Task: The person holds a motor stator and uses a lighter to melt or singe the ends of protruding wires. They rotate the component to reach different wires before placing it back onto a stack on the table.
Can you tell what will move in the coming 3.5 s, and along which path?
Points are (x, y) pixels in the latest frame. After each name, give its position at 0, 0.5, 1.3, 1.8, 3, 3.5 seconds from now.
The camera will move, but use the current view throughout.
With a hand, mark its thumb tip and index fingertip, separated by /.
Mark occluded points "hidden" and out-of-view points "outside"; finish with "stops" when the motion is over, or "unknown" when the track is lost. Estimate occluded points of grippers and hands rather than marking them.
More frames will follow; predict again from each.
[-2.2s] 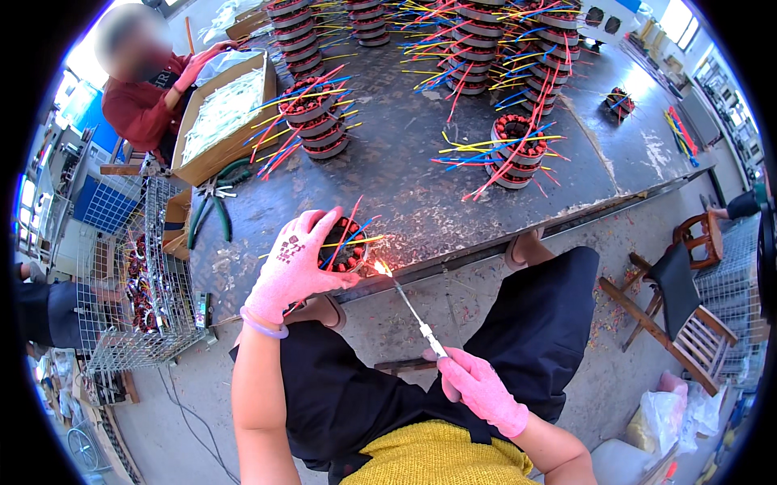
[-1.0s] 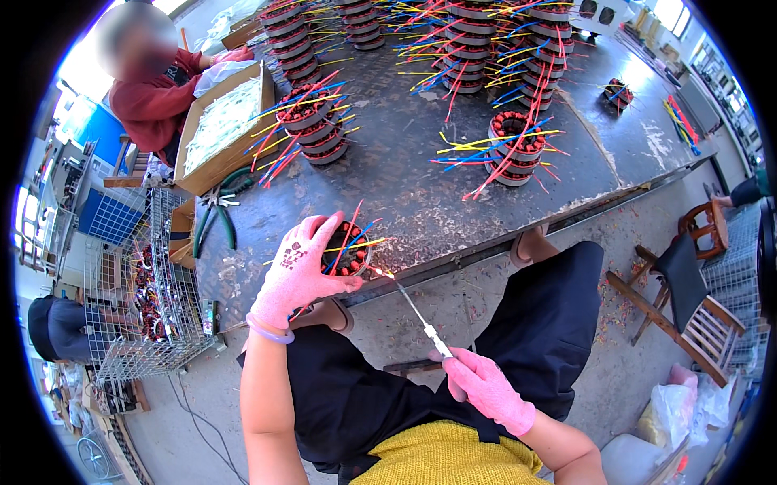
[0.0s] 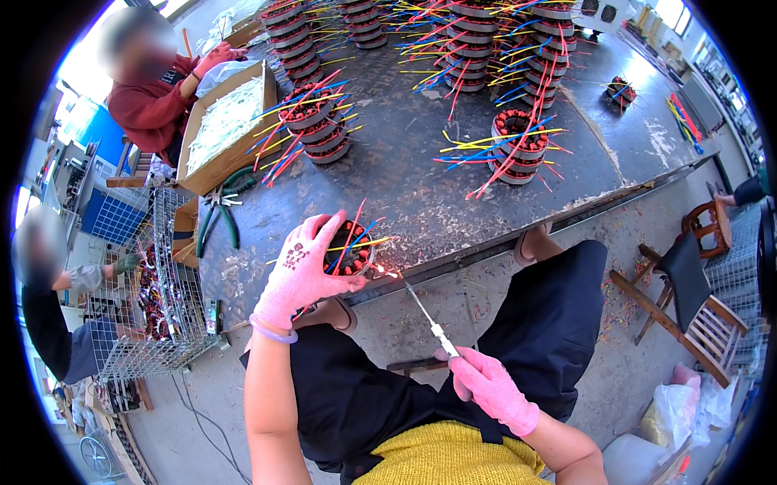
left hand: (359, 283)/(340, 214) (353, 290)/(359, 221) stops

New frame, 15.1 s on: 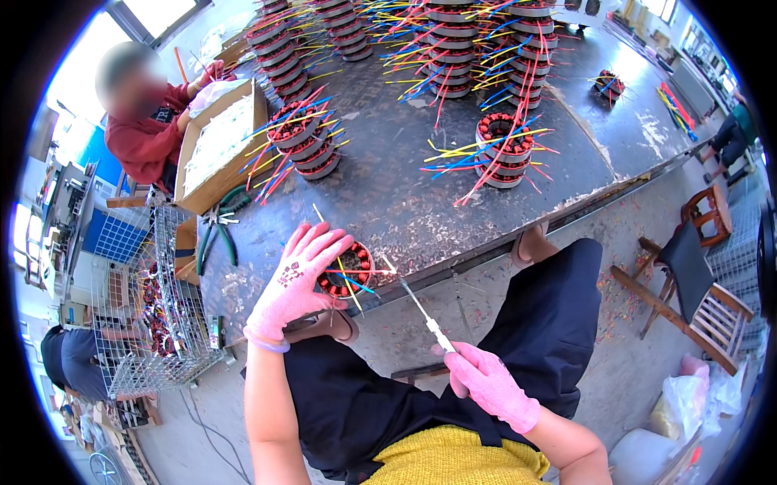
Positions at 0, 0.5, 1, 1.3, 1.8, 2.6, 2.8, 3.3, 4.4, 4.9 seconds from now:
motor stator with colored wires: (345, 269) (344, 270) (345, 269) (345, 269) (344, 269) (344, 270) (342, 271) (274, 169) (282, 116) (284, 111)
thin gas torch lighter with white handle: (435, 329) (435, 329) (434, 329) (434, 329) (432, 328) (433, 329) (442, 327) (494, 308) (502, 298) (527, 288)
left hand: (338, 307)/(350, 237) (338, 307)/(351, 237) (338, 308)/(351, 237) (337, 307)/(351, 237) (339, 307)/(351, 237) (337, 308)/(350, 238) (344, 307)/(351, 235) (298, 214)/(270, 135) (281, 148)/(259, 96) (414, 144)/(403, 104)
right hand: (449, 356)/(432, 353) (448, 356)/(434, 355) (447, 357)/(434, 356) (447, 357)/(433, 356) (447, 356)/(431, 355) (448, 357)/(432, 355) (456, 355)/(438, 352) (503, 340)/(484, 336) (512, 328)/(507, 352) (538, 321)/(513, 316)

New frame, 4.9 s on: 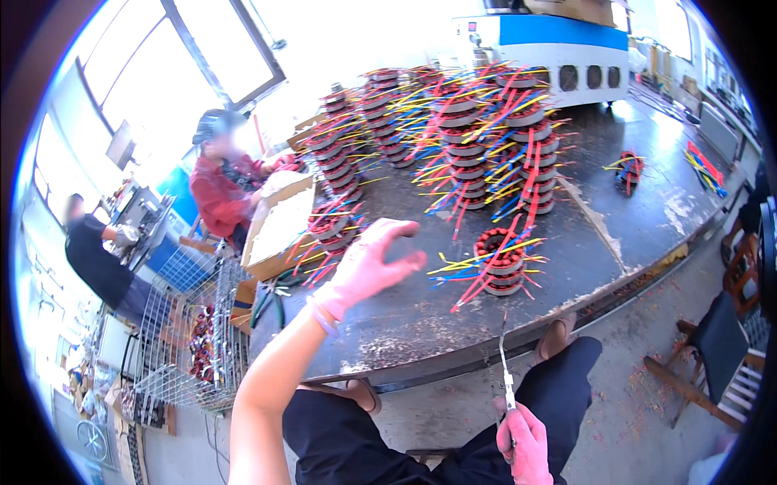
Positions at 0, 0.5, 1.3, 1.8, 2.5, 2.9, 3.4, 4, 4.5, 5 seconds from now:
thin gas torch lighter with white handle: (509, 383) (533, 386) (450, 400) (438, 407) (440, 410) (432, 416) (424, 417) stops
motor stator with colored wires: (499, 249) (495, 247) (362, 344) stops
left hand: (417, 260)/(411, 226) (509, 279)/(486, 221) (370, 375)/(365, 318) (368, 371)/(366, 317) (392, 365)/(372, 313) (379, 370)/(366, 313) (363, 372)/(363, 316) stops
right hand: (511, 413)/(494, 407) (535, 413)/(524, 437) (451, 427)/(441, 419) (441, 433)/(434, 428) (442, 435)/(436, 430) (436, 440)/(430, 435) (428, 441)/(421, 437) stops

